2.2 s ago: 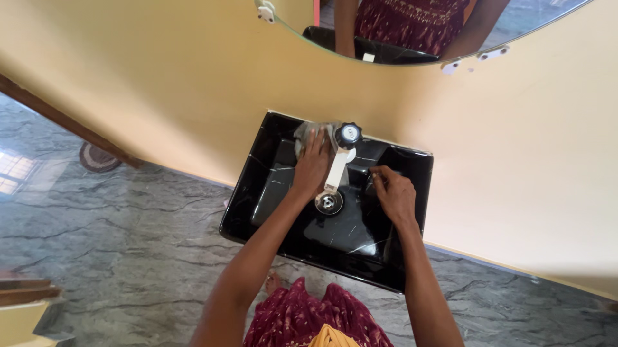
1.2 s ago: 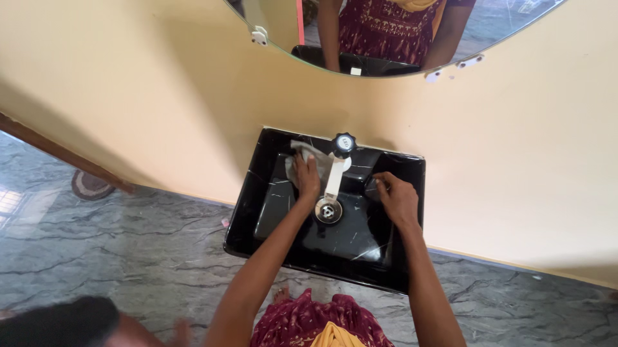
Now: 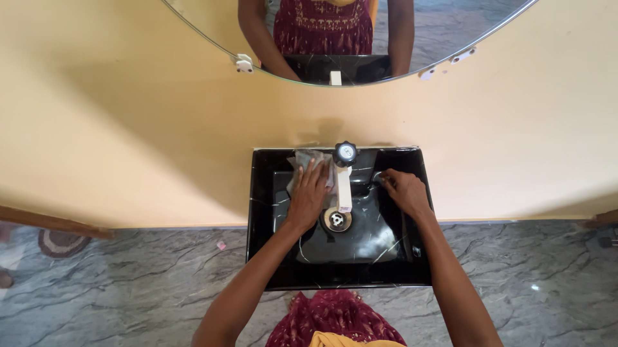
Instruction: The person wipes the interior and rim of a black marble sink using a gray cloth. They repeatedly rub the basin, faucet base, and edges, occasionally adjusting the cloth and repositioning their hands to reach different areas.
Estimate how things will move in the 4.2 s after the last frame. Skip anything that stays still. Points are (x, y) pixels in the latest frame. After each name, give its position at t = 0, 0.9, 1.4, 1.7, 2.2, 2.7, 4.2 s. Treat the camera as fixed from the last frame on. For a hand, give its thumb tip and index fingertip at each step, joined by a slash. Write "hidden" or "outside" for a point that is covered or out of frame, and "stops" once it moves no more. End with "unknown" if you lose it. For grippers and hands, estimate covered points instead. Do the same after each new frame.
gray cloth: (311, 170) (403, 152) (374, 162) (377, 163) (374, 164) (395, 159) (379, 195)
left hand: (328, 186)/(326, 162) (319, 186)/(316, 162) (313, 185)/(309, 158) stops
right hand: (382, 181)/(382, 175) (380, 173)/(378, 168) (350, 181)/(351, 165) (352, 176)/(354, 161) (349, 184)/(353, 162) (375, 170)/(397, 151) (366, 214)/(372, 187)

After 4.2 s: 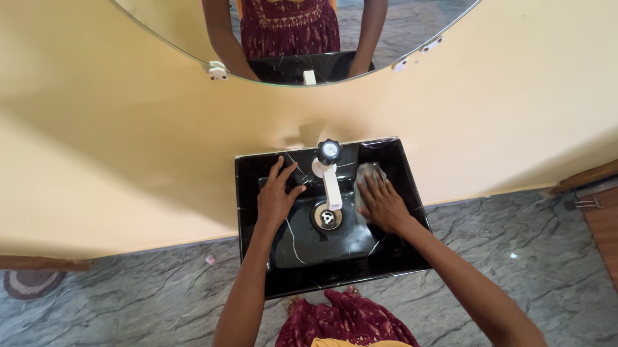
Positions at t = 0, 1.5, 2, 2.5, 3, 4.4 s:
gray cloth: (369, 188) (364, 216) (283, 201) (286, 265) (355, 263) (341, 231)
left hand: (304, 190)/(293, 165) (301, 182)/(291, 156) (267, 179)/(257, 164) (259, 189)/(247, 177) (259, 188)/(249, 177) (262, 189)/(253, 175)
right hand: (359, 208)/(361, 181) (360, 243)/(352, 213) (269, 228)/(267, 202) (273, 291)/(270, 268) (331, 286)/(337, 261) (335, 253)/(325, 224)

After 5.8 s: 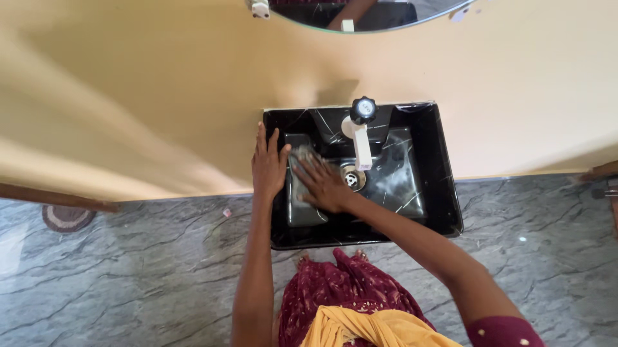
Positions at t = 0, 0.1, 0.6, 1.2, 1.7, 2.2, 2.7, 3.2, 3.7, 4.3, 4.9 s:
gray cloth: (306, 166) (304, 165) (375, 182) (383, 123) (378, 114) (352, 107) (371, 118) (353, 122) (357, 114) (361, 110) (390, 115)
left hand: (289, 146)/(276, 130) (289, 147)/(276, 131) (288, 148)/(274, 132) (288, 148)/(274, 133) (284, 148)/(271, 133) (292, 148)/(275, 135) (323, 120)/(321, 113) (323, 124)/(321, 113) (322, 123)/(320, 113) (322, 124)/(319, 113) (319, 124)/(316, 109)
right hand: (300, 199)/(295, 167) (293, 189)/(295, 158) (366, 202)/(357, 176) (367, 147)/(368, 124) (394, 108)/(375, 120) (343, 103)/(343, 103) (349, 116)/(355, 108) (356, 104)/(347, 106) (360, 107)/(358, 106) (376, 102)/(362, 104) (366, 131)/(370, 114)

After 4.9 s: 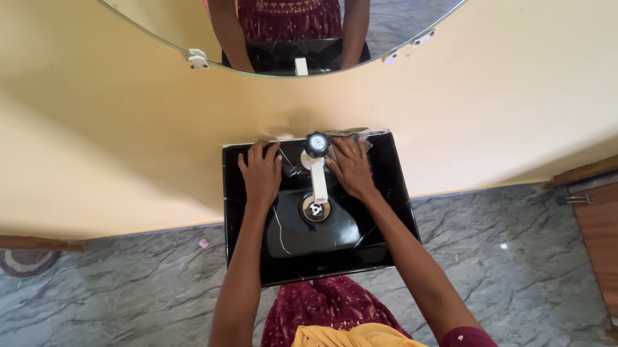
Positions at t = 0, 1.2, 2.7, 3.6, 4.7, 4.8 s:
gray cloth: (350, 144) (350, 145) (351, 144) (351, 146) (346, 164) (346, 157)
left hand: (280, 158)/(276, 143) (284, 164)/(274, 146) (285, 164)/(275, 146) (286, 175)/(277, 151) stops
right hand: (327, 160)/(331, 144) (326, 157)/(324, 146) (334, 154)/(334, 143) (334, 160)/(334, 144) (333, 186)/(327, 164) (327, 177)/(326, 154)

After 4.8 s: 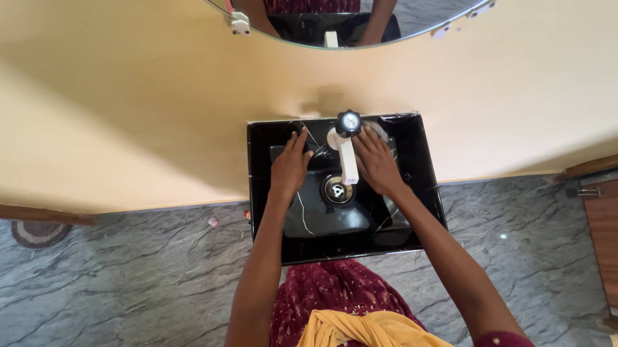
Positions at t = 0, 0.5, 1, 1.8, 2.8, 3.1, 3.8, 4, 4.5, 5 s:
gray cloth: (375, 138) (379, 148) (318, 143) (387, 181) (386, 186) (347, 214) (301, 186) (291, 173) (293, 177) (289, 167)
left hand: (310, 152)/(304, 128) (309, 152)/(303, 128) (306, 141)/(299, 127) (306, 149)/(292, 126) (306, 150)/(293, 127) (304, 147)/(293, 129) (317, 199)/(308, 179) (303, 188)/(293, 163) (311, 194)/(304, 170) (302, 187)/(298, 159)
right hand: (354, 157)/(354, 134) (363, 170)/(350, 157) (312, 168)/(302, 153) (365, 213)/(356, 190) (369, 221)/(362, 187) (346, 245)/(329, 230) (357, 174)/(354, 178) (382, 149)/(378, 147) (378, 155)/(376, 147) (381, 157)/(377, 150)

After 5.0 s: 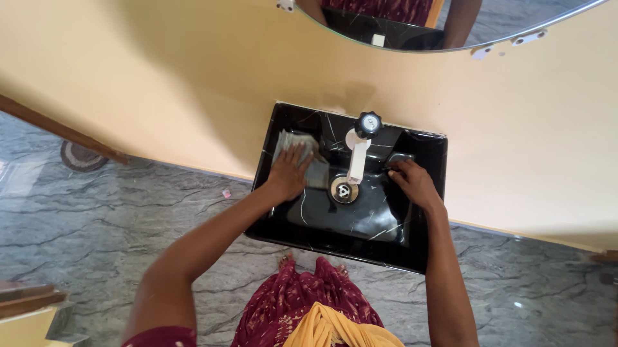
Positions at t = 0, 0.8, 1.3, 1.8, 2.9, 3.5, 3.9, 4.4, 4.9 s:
gray cloth: (299, 158) (279, 184) (285, 126) (270, 183) (286, 172) (295, 136) (288, 147) (254, 212) (396, 252)
left hand: (306, 181)/(310, 153) (271, 202)/(278, 182) (278, 145)/(285, 116) (256, 207)/(248, 168) (283, 195)/(276, 165) (293, 148)/(290, 123) (286, 165)/(281, 137) (263, 225)/(245, 208) (414, 277)/(405, 247)
right hand: (390, 173)/(390, 165) (392, 174)/(394, 165) (390, 174)/(392, 165) (389, 175)/(391, 168) (326, 219)/(333, 209) (330, 219)/(337, 208) (326, 217)/(331, 207) (355, 226)/(359, 219) (441, 232)/(419, 219)

